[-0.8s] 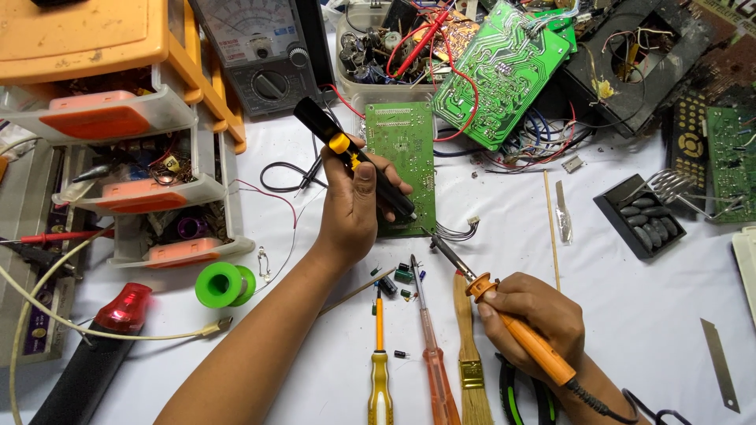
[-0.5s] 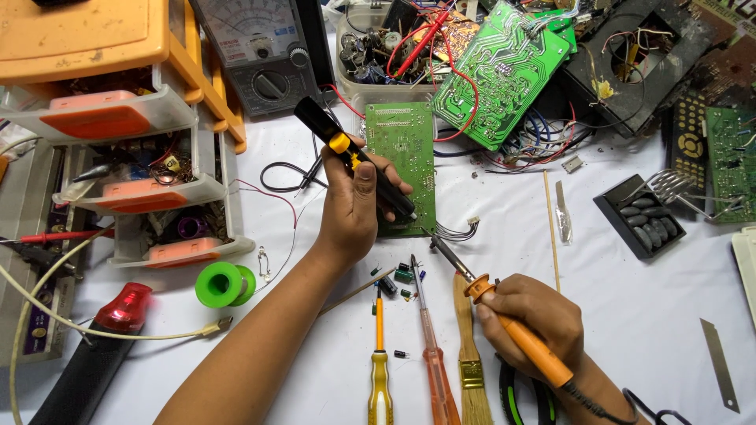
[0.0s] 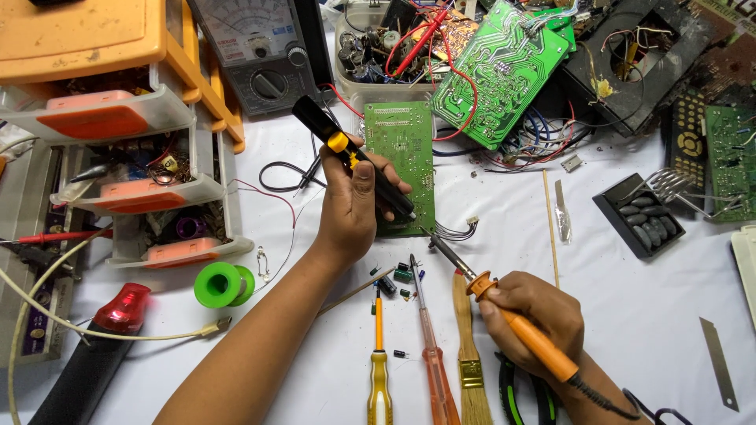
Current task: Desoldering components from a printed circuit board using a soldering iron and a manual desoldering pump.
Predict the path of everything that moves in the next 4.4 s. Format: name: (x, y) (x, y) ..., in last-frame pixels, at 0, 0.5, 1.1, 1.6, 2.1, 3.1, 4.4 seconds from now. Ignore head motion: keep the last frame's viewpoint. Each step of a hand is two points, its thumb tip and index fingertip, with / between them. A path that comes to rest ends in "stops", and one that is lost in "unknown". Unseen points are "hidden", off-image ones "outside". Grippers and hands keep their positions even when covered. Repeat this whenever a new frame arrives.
orange-handled soldering iron: (504, 309) (508, 302) (502, 312) (509, 302) (507, 304) (488, 320) (501, 310)
right hand: (487, 302)/(494, 301) (495, 297)/(500, 294) (483, 303)/(492, 306) (499, 298)/(504, 296) (494, 298)/(500, 297) (465, 312)/(484, 310) (477, 305)/(489, 300)

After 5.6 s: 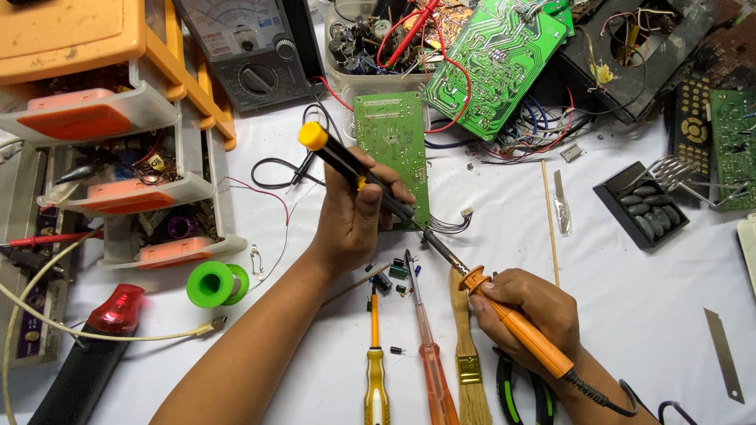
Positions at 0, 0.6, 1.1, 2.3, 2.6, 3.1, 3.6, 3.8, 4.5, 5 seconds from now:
orange-handled soldering iron: (499, 306) (498, 308) (515, 322) (541, 339) (541, 338) (564, 330) outside outside outside outside
black and yellow desoldering pump: (364, 179) (338, 154) (336, 151) (301, 11) (286, 4) (221, 129) (223, 251) (218, 254) (267, 301) (308, 281)
left hand: (372, 189)/(372, 173) (345, 165)/(344, 138) (341, 160)/(340, 136) outside outside (219, 137)/(228, 105) (231, 262)/(236, 218) (224, 263)/(227, 218) (306, 303)/(300, 283) (296, 295)/(326, 284)
right hand: (474, 300)/(485, 295) (475, 300)/(484, 297) (497, 312)/(506, 305) (511, 323)/(522, 316) (511, 321)/(521, 317) (537, 312)/(546, 310) outside outside outside outside

